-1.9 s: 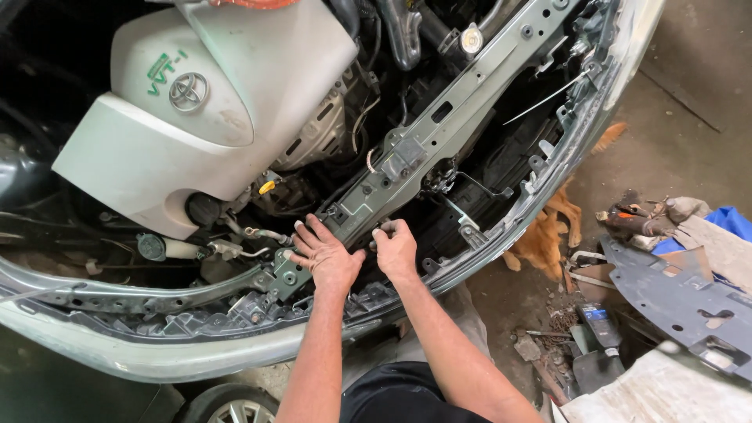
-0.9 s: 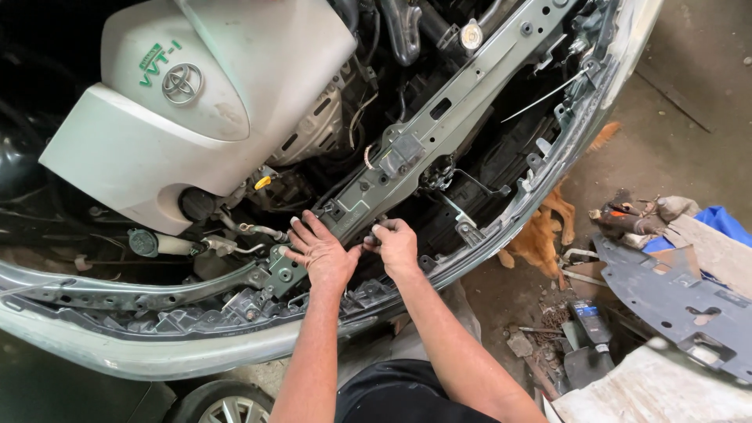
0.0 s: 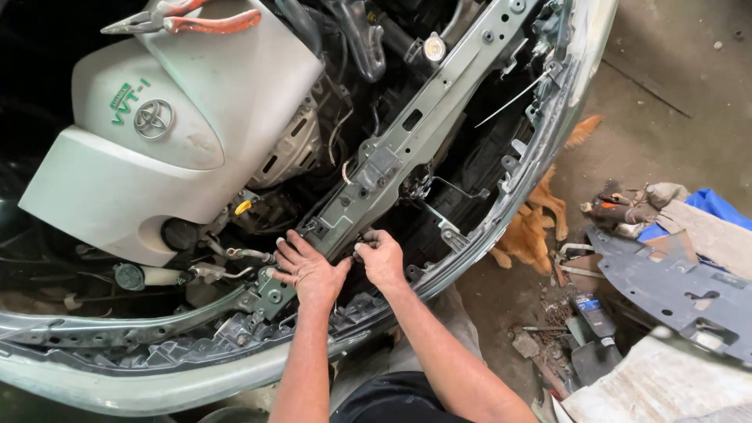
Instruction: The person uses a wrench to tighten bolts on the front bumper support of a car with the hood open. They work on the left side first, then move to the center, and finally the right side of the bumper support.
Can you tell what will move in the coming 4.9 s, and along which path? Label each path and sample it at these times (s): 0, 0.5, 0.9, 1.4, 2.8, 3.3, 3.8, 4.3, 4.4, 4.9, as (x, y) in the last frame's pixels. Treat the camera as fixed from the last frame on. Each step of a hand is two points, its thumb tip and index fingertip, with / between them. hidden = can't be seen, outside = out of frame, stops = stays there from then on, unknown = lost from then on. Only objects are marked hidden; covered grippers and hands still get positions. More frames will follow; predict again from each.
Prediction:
left hand: (352, 262)/(286, 234) (353, 264)/(285, 240) (349, 273)/(290, 243) (363, 282)/(345, 258) (366, 281)/(344, 254) (363, 275)/(348, 265) (359, 275)/(347, 268) (358, 274)/(346, 262) (358, 274)/(344, 261) (352, 273)/(340, 270)

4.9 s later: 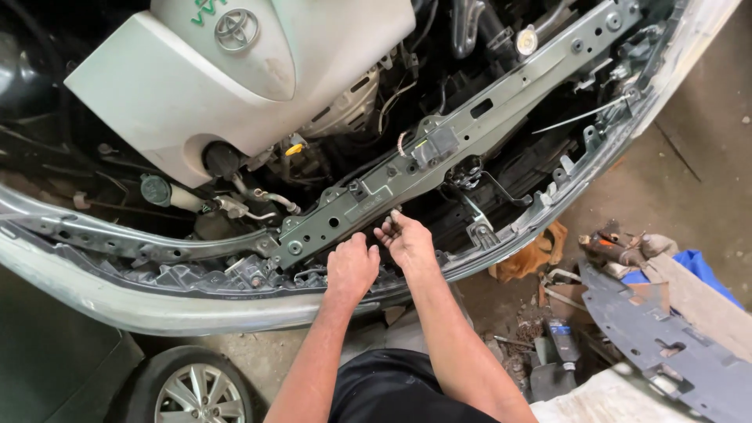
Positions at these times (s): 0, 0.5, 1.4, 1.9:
left hand: (377, 247)/(363, 241) (376, 252)/(381, 249) stops

